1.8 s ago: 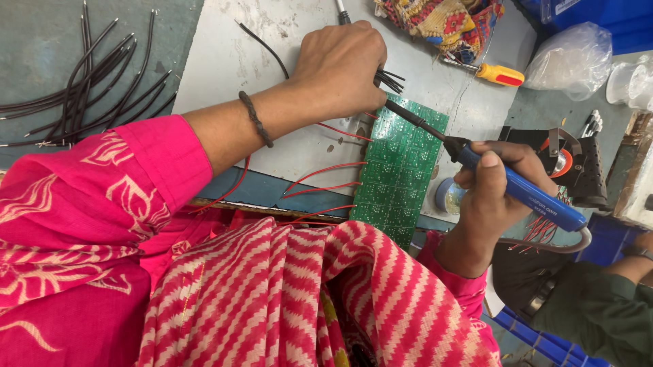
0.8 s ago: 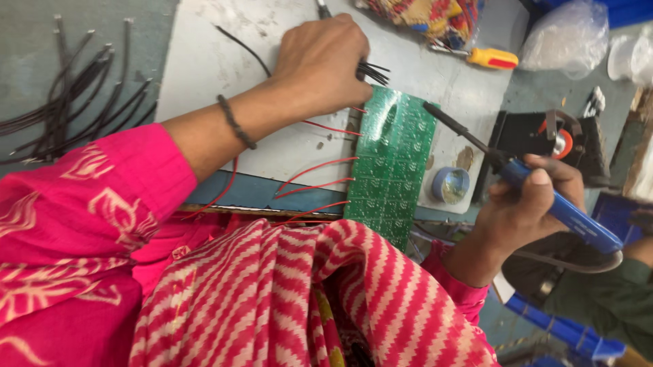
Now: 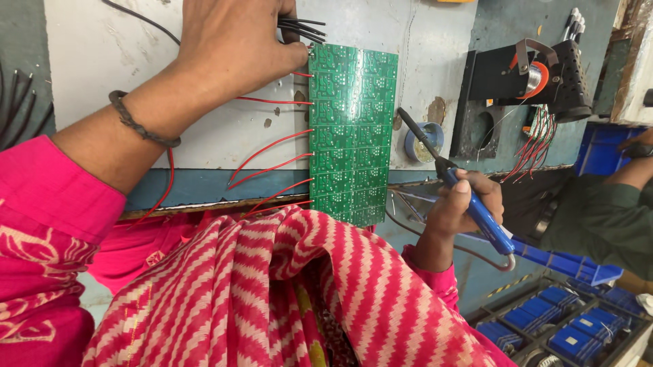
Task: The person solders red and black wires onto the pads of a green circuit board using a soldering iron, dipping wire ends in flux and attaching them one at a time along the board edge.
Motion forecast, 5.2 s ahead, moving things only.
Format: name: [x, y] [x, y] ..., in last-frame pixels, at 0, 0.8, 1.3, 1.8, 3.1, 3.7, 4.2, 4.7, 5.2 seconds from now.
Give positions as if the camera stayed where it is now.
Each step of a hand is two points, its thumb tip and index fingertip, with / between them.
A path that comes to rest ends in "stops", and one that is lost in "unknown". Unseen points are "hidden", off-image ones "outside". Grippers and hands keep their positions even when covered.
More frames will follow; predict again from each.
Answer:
blue soldering iron: [464, 194] [490, 175] [462, 155] [448, 148] [445, 147] [438, 143] [443, 141] [451, 139] [496, 154]
bunch of black wires: [294, 25] outside [276, 68] [282, 69] [292, 75] [297, 77] stops
left hand: [295, 53]/[287, 36] outside [289, 80]/[286, 71] [292, 79]/[287, 74] [305, 82]/[297, 72] [303, 84]/[298, 78] stops
right hand: [467, 184]/[465, 178] [515, 178]/[506, 170] [484, 155]/[468, 150] [458, 134]/[447, 133] [458, 138]/[447, 135] [445, 134]/[433, 132] [442, 127]/[432, 127] [457, 125]/[444, 127] [512, 147]/[499, 145]

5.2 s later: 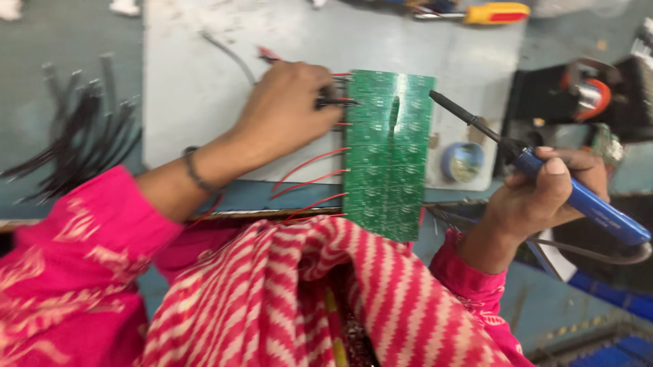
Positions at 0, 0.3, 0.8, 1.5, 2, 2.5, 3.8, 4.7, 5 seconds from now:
blue soldering iron: [543, 173] [520, 206] [508, 195] [537, 194] [492, 190] [481, 179] [471, 182] stops
bunch of black wires: [331, 101] [313, 104] [297, 88] [314, 140] [326, 129] [328, 126] [333, 128] stops
left hand: [333, 105]/[330, 100] [324, 112]/[320, 103] [314, 94]/[307, 97] [324, 143]/[321, 132] [338, 137]/[328, 132] stops
right hand: [560, 166]/[547, 164] [530, 194]/[522, 190] [516, 184]/[509, 181] [555, 191]/[544, 181] [508, 180]/[493, 176] [488, 168]/[476, 168] [471, 169]/[461, 168] [475, 168]/[465, 166] [465, 169]/[457, 168]

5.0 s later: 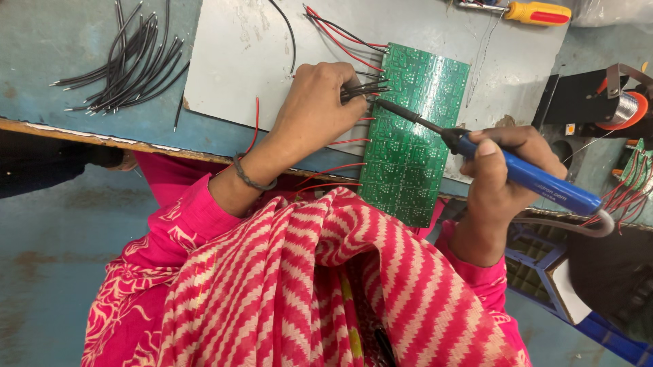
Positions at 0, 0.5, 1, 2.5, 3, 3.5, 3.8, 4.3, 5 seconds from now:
blue soldering iron: [492, 155] [506, 158] [490, 154] [509, 199] [506, 193] [539, 215] [536, 230] [524, 238] [486, 245]
bunch of black wires: [356, 92] [355, 92] [355, 91] [331, 103] [330, 104] [317, 98] [297, 84] [278, 84] [279, 78]
left hand: [360, 98]/[350, 96] [358, 98]/[349, 96] [359, 99]/[348, 96] [342, 110]/[332, 106] [338, 112]/[328, 111] [323, 108]/[317, 105] [306, 98]/[300, 102] [309, 83]/[291, 98] [308, 75]/[304, 81]
right hand: [487, 138]/[478, 142] [507, 141]/[493, 143] [492, 138]/[481, 143] [515, 186]/[509, 181] [511, 182]/[507, 176] [556, 214]/[550, 199] [550, 226]/[543, 211] [544, 242]/[530, 229] [511, 249]/[495, 241]

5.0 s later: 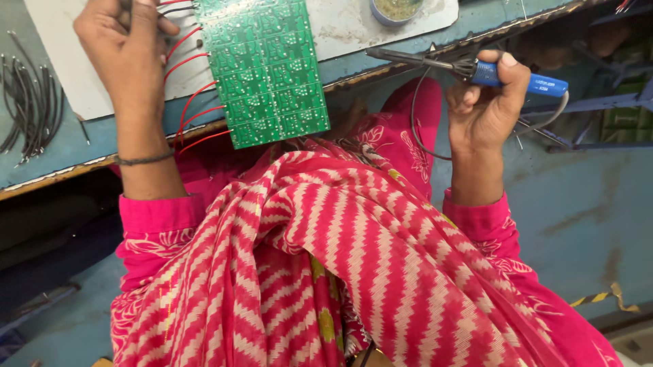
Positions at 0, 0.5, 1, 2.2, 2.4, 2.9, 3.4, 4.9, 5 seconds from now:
blue soldering iron: [480, 73] [470, 71] [466, 76] outside outside outside outside outside outside
bunch of black wires: [127, 8] [128, 46] [65, 35] outside outside outside outside outside outside
right hand: [513, 59]/[488, 61] [506, 57]/[480, 64] [502, 62]/[477, 66] outside outside outside outside outside outside

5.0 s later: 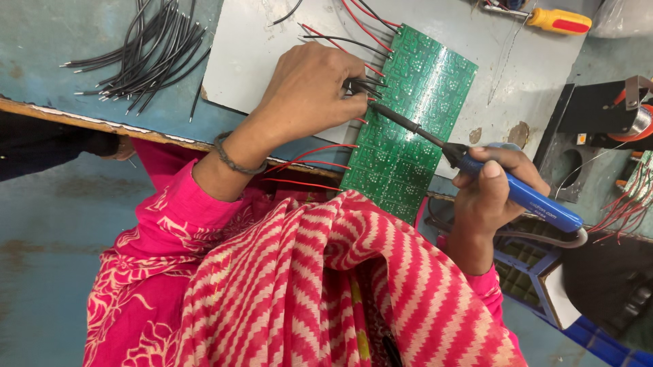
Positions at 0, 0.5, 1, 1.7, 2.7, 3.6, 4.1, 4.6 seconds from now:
blue soldering iron: [477, 168] [477, 183] [479, 161] [546, 177] [527, 190] [537, 252] [540, 259] [536, 250]
bunch of black wires: [357, 86] [355, 81] [351, 77] [347, 80] [332, 92] [332, 178] [333, 224] [355, 237]
green circuit board: [406, 124] [406, 124] [406, 124] [406, 124] [406, 124] [406, 124] [407, 197] [422, 198]
left hand: [365, 99]/[352, 90] [360, 96]/[351, 83] [355, 94]/[346, 80] [353, 94]/[341, 80] [342, 105]/[336, 95] [257, 61]/[259, 75] [351, 242]/[332, 227] [368, 248]/[360, 237]
right hand: [494, 165]/[482, 154] [474, 170]/[471, 160] [497, 155]/[487, 148] [570, 176]/[550, 168] [535, 183]/[530, 173] [561, 261]/[545, 241] [562, 270]/[544, 249] [565, 264]/[552, 243]

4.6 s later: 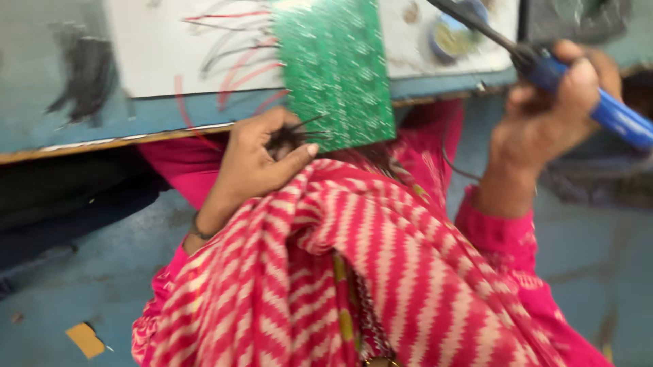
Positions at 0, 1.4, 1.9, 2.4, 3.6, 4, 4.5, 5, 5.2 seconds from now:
blue soldering iron: [551, 75] [448, 54] [430, 51] [422, 52] [413, 69] [419, 64] [415, 59] [406, 49] [443, 28]
bunch of black wires: [290, 136] [245, 53] [239, 49] [238, 49] [243, 54] stops
green circuit board: [333, 59] outside stops
left hand: [309, 143]/[297, 135] [256, 51]/[253, 47] [249, 46]/[246, 44] [247, 45]/[243, 43] [255, 52]/[244, 48] [253, 49]/[243, 50] [252, 46]/[241, 49] [258, 45]/[248, 50] [258, 46]/[249, 49]
right hand: [595, 71]/[575, 57] [473, 39]/[458, 36] [447, 30]/[437, 29] [433, 31]/[427, 29] [400, 50]/[404, 55] [407, 41]/[412, 42] [405, 34]/[404, 42] [392, 19]/[395, 33] outside/[432, 16]

